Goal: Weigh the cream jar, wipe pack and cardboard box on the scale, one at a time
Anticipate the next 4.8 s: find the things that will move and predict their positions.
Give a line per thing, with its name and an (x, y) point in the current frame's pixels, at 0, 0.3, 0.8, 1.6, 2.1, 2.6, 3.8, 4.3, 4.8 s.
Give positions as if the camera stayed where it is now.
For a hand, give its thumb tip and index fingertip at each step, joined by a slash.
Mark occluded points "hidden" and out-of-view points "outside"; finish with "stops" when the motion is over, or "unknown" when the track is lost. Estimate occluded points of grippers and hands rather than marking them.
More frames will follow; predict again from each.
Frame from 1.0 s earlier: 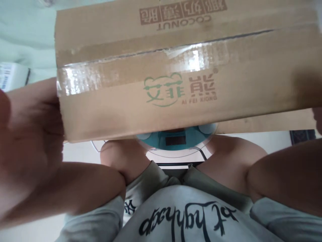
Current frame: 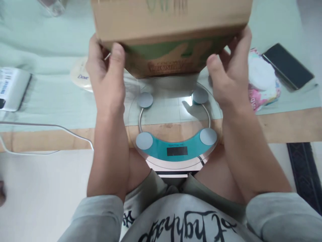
pink wet wipe pack: (261, 81) (261, 81) (246, 79) (175, 113) (178, 111) (181, 111) (252, 80) (247, 82) (256, 87)
left hand: (124, 44)/(116, 37) (99, 58)/(94, 46) (82, 59)/(85, 68) (146, 76)/(138, 99) (173, 94)/(151, 102) (153, 86)/(134, 105) unknown
right hand: (210, 63)/(228, 24) (233, 53)/(253, 9) (234, 89)/(265, 55) (176, 121)/(170, 89) (184, 97)/(178, 92) (219, 77)/(209, 84) (243, 85)/(267, 52) (234, 87)/(262, 62) (194, 101)/(194, 81)

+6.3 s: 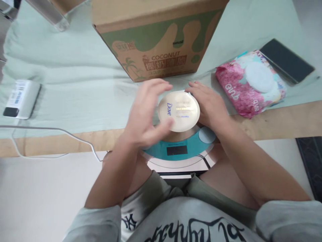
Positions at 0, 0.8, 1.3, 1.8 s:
Dove cream jar: (179, 112) (97, 85) (99, 87) (99, 87)
pink wet wipe pack: (251, 83) (251, 83) (245, 79) (252, 75)
left hand: (174, 124)/(173, 92) (108, 89)/(75, 75) (157, 95)/(150, 105) (152, 88)/(146, 99)
right hand: (188, 102)/(181, 92) (195, 99)/(185, 90) (233, 87)/(261, 61) (239, 86)/(280, 42)

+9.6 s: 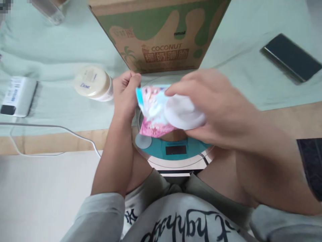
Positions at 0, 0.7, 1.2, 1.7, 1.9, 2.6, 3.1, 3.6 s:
Dove cream jar: (94, 83) (94, 83) (94, 83) (94, 83) (94, 83) (178, 108) stops
pink wet wipe pack: (170, 111) (175, 113) (167, 115) (243, 57) (238, 74) (245, 75) stops
left hand: (143, 68)/(134, 87) (144, 80)/(131, 97) (131, 65)/(123, 95) (76, 77)/(48, 70) (106, 94)/(78, 69) (180, 134)/(176, 78) (134, 86)/(138, 65) (184, 133)/(177, 78)
right hand: (179, 121)/(162, 97) (192, 78)/(189, 91) (172, 124)/(157, 100) (241, 66)/(279, 3) (222, 81)/(256, 44) (190, 89)/(186, 82) (199, 78)/(190, 83) (193, 82)/(188, 83)

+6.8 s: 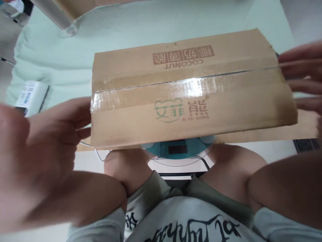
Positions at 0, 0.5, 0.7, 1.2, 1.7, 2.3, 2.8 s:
pink wet wipe pack: (238, 81) (238, 81) (238, 81) (238, 81) (232, 79) (171, 112) (172, 110)
coconut-print cardboard box: hidden hidden (165, 37) (163, 32) (164, 44) stops

